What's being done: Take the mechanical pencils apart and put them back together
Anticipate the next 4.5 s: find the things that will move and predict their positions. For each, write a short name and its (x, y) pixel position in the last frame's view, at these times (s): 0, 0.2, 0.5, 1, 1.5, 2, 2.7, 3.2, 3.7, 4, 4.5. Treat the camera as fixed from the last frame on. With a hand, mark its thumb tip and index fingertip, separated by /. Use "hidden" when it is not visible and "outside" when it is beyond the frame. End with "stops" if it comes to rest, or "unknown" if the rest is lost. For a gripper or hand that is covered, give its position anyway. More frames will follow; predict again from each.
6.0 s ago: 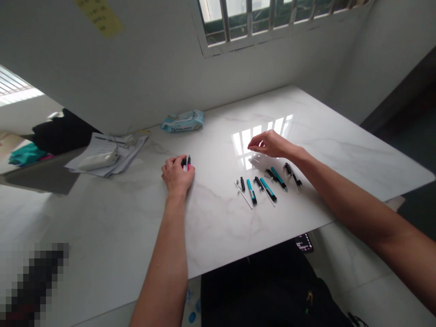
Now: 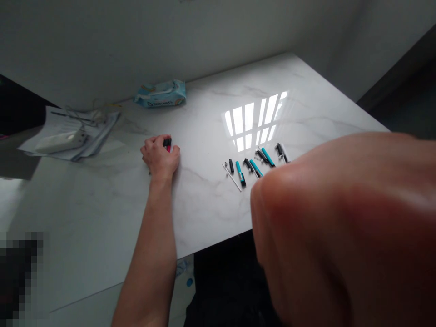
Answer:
black pencil grip section: (231, 166) (231, 166) (231, 166) (230, 166) (210, 145) (205, 145) (212, 142) (215, 143) (217, 145) stops
small metal pencil tip: (225, 163) (225, 163) (225, 163) (225, 163) (225, 163) (223, 162) (219, 136) (220, 137) (223, 141) stops
left hand: (174, 148)/(168, 138) (185, 144)/(182, 134) (207, 145)/(209, 136) (211, 143)/(214, 138) (216, 146)/(217, 142) (211, 145)/(208, 143) (217, 143)/(217, 141) (219, 146)/(220, 142) (220, 147)/(221, 143) stops

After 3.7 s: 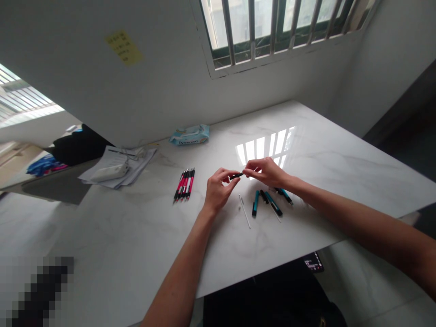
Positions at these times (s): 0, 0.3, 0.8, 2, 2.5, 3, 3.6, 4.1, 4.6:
black pencil grip section: (236, 175) (237, 176) (237, 176) (223, 166) (224, 166) (232, 170) (239, 176) (228, 171) (228, 171)
teal pencil barrel: (255, 203) (255, 203) (255, 203) (255, 203) (251, 209) (241, 187) (244, 175) (229, 173) (231, 171)
small metal spring: (240, 209) (240, 209) (240, 209) (240, 209) (240, 209) (240, 209) (240, 209) (240, 209) (242, 191)
left hand: (240, 178)/(240, 174) (240, 178)/(241, 174) (240, 179)/(242, 175) (228, 169)/(227, 167) (228, 168)/(228, 167) (236, 173)/(237, 174) (244, 181)/(242, 177) (235, 173)/(229, 171) (236, 173)/(229, 171)
right hand: (242, 171)/(245, 176) (245, 176)/(245, 175) (245, 173)/(247, 176) (254, 211)/(247, 210) (249, 207)/(248, 209) (245, 188)/(240, 189) (245, 178)/(245, 167) (240, 193)/(242, 190) (239, 191)/(239, 192)

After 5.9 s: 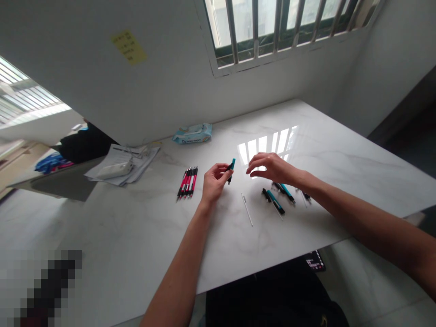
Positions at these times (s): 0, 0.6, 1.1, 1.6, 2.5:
thin white lead tube: (247, 211) (242, 215) (237, 213) (252, 162) (255, 151)
right hand: (248, 175)/(247, 178) (240, 214)/(245, 215) (236, 212)/(240, 212) (250, 157)/(245, 159) (251, 151)/(249, 153)

